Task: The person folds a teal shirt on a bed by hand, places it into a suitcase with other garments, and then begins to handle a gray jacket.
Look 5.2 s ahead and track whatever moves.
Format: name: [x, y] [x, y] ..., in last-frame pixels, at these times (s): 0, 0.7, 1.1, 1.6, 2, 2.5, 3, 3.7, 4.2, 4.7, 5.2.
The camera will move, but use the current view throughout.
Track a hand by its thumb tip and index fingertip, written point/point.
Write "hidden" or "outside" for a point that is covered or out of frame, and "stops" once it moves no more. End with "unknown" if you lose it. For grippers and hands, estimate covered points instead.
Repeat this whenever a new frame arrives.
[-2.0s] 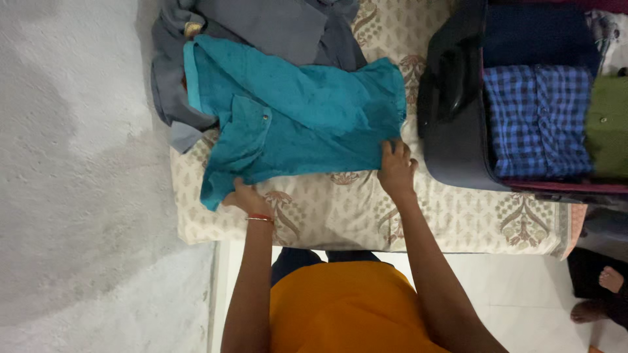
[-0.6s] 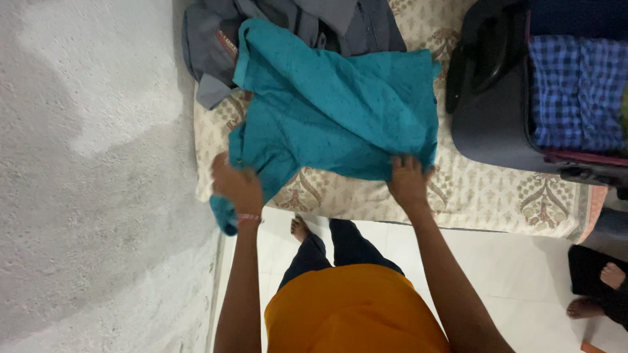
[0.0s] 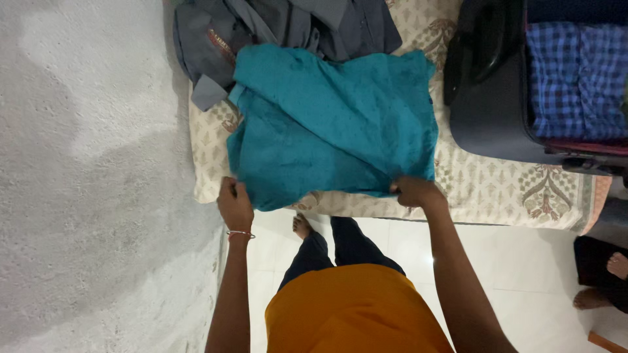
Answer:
teal shirt: [332, 126] [337, 121] [342, 115] [341, 111] [331, 105] [266, 62] [287, 64] [295, 64] [303, 62] [306, 67] [295, 74]
left hand: [239, 178]/[240, 186] [310, 189]/[312, 174] [308, 183]/[303, 172] [278, 172]/[278, 157] [255, 137]/[254, 137] [192, 133]/[190, 133] [288, 150]/[272, 124] [267, 163]/[266, 144] [366, 155]/[364, 145] [364, 159]/[363, 155] [374, 167]/[369, 153]
right hand: [404, 198]/[393, 192] [329, 112]/[330, 100] [246, 119]/[230, 76] [356, 22]/[348, 23] [391, 24]/[378, 27] outside [317, 113]/[320, 103] [401, 162]/[404, 158] [381, 144]/[381, 152] [413, 90]/[398, 90] [410, 82]/[416, 76]

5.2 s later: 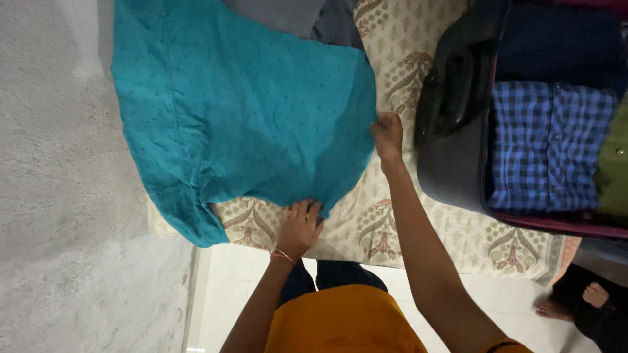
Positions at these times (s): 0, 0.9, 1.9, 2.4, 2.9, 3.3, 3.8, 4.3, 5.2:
teal shirt: [245, 118] [274, 120] [265, 140] [267, 169] [277, 167] [280, 167] [277, 171] [277, 168] [270, 152]
left hand: [323, 219]/[318, 203] [368, 213]/[371, 205] [220, 232]/[215, 207] [228, 265]/[199, 248] [180, 248]/[178, 252] [183, 249]/[182, 249] [282, 265]/[276, 237] [262, 254]/[265, 240] [308, 199]/[292, 174]
right hand: [371, 124]/[378, 117] [398, 90]/[419, 73] [369, 211]/[362, 187] [375, 255]/[377, 220] [385, 233]/[390, 238] [387, 243]/[397, 240] [365, 254]/[378, 239] [391, 256]/[394, 246] [358, 190]/[380, 174]

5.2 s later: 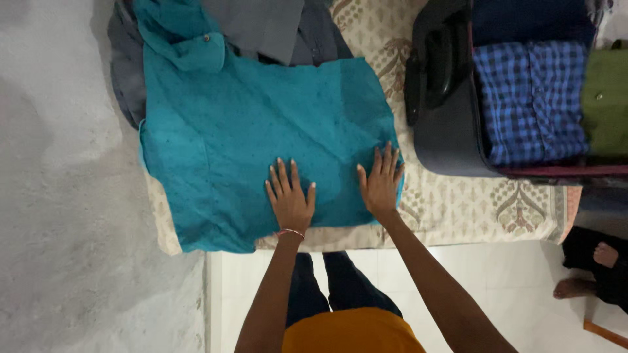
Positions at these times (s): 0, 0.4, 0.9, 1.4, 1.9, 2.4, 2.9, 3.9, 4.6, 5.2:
teal shirt: [267, 145] [265, 146] [267, 145] [267, 147] [265, 159] [269, 167] [276, 166] [279, 162] [267, 150] [270, 152]
left hand: [312, 183]/[292, 162] [310, 171]/[295, 149] [309, 169]/[295, 147] [306, 174]/[292, 152] [241, 216]/[212, 200] [269, 251]/[268, 226] [270, 261]/[269, 245] [254, 257]/[257, 238] [254, 177]/[246, 178] [329, 213]/[323, 182]
right hand: [358, 166]/[376, 147] [353, 109]/[365, 92] [376, 54]/[381, 55] [321, 178]/[338, 148] [349, 201]/[369, 173] [361, 240]/[346, 208] [383, 230]/[361, 208] [393, 223]/[386, 215] [381, 169]/[388, 163] [349, 203]/[356, 181]

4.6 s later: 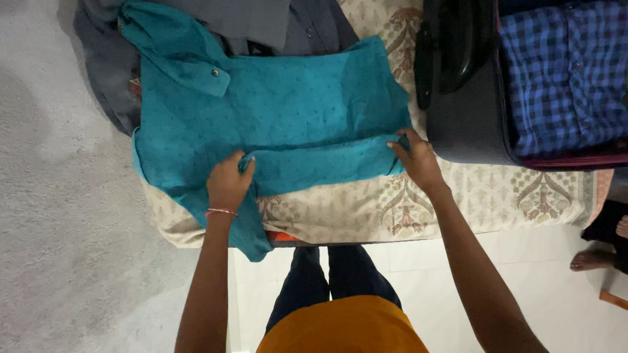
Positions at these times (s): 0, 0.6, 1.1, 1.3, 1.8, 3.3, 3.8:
teal shirt: [267, 127] [270, 130] [263, 129] [264, 129] [265, 132] [264, 135] [256, 144]
left hand: [254, 158]/[246, 159] [335, 194]/[328, 160] [339, 190]/[331, 158] [353, 182]/[356, 153] [361, 175]/[370, 157] [181, 221]/[163, 203] [206, 226]/[201, 211]
right hand: [390, 145]/[397, 138] [356, 182]/[363, 158] [380, 180]/[393, 180] [381, 173]/[391, 177] [423, 173]/[428, 163] [248, 235]/[253, 233] [221, 171]/[223, 172]

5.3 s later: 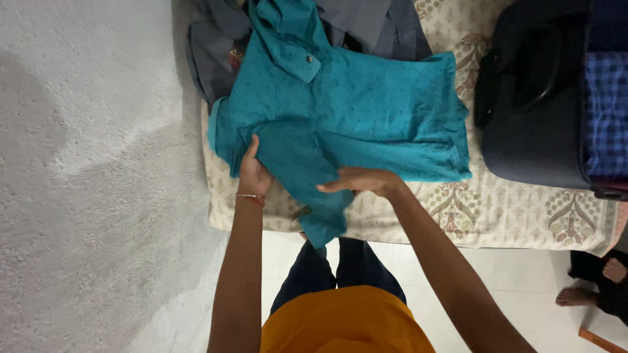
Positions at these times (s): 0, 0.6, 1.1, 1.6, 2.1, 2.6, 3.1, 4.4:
teal shirt: [336, 123] [337, 119] [334, 112] [325, 109] [328, 108] [330, 112] [343, 135] [342, 144]
left hand: [254, 134]/[271, 131] [254, 139]/[270, 132] [263, 138]/[268, 129] [241, 141]/[251, 134] [244, 143]/[239, 143] [265, 164]/[280, 137] [255, 181]/[268, 158] [341, 176]/[331, 147]
right hand: [323, 191]/[342, 174] [430, 173]/[430, 169] [430, 150]/[436, 134] [433, 132]/[452, 117] [426, 151]/[445, 127] [430, 176]/[415, 144] [459, 191]/[444, 170] [384, 178]/[398, 150]

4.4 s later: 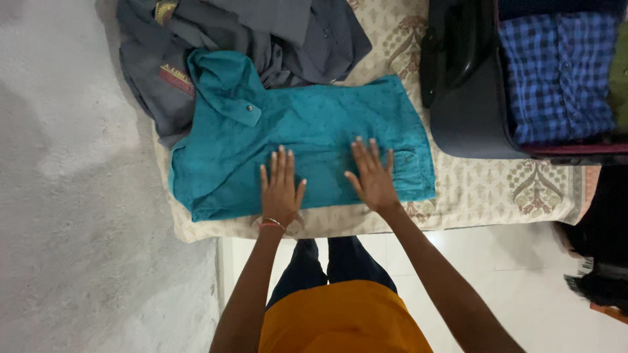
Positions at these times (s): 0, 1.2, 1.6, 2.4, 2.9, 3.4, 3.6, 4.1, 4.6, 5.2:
teal shirt: [299, 147] [311, 127] [309, 133] [311, 134] [311, 137] [315, 124] [313, 125] [308, 134] [310, 138] [306, 154]
left hand: [304, 179]/[288, 152] [307, 80]/[303, 74] [301, 97]/[297, 90] [305, 76]/[295, 64] [291, 85]/[279, 68] [262, 65]/[263, 58] [271, 68]/[266, 55] [303, 123]/[294, 94] [299, 95]/[296, 79] [296, 151]/[298, 140]
right hand: [348, 173]/[357, 143] [384, 85]/[380, 75] [382, 72]/[387, 73] [400, 66]/[403, 66] [412, 69]/[415, 63] [363, 99]/[371, 67] [373, 91]/[388, 62] [378, 100]/[389, 68] [387, 90]/[383, 73] [408, 131]/[402, 125]

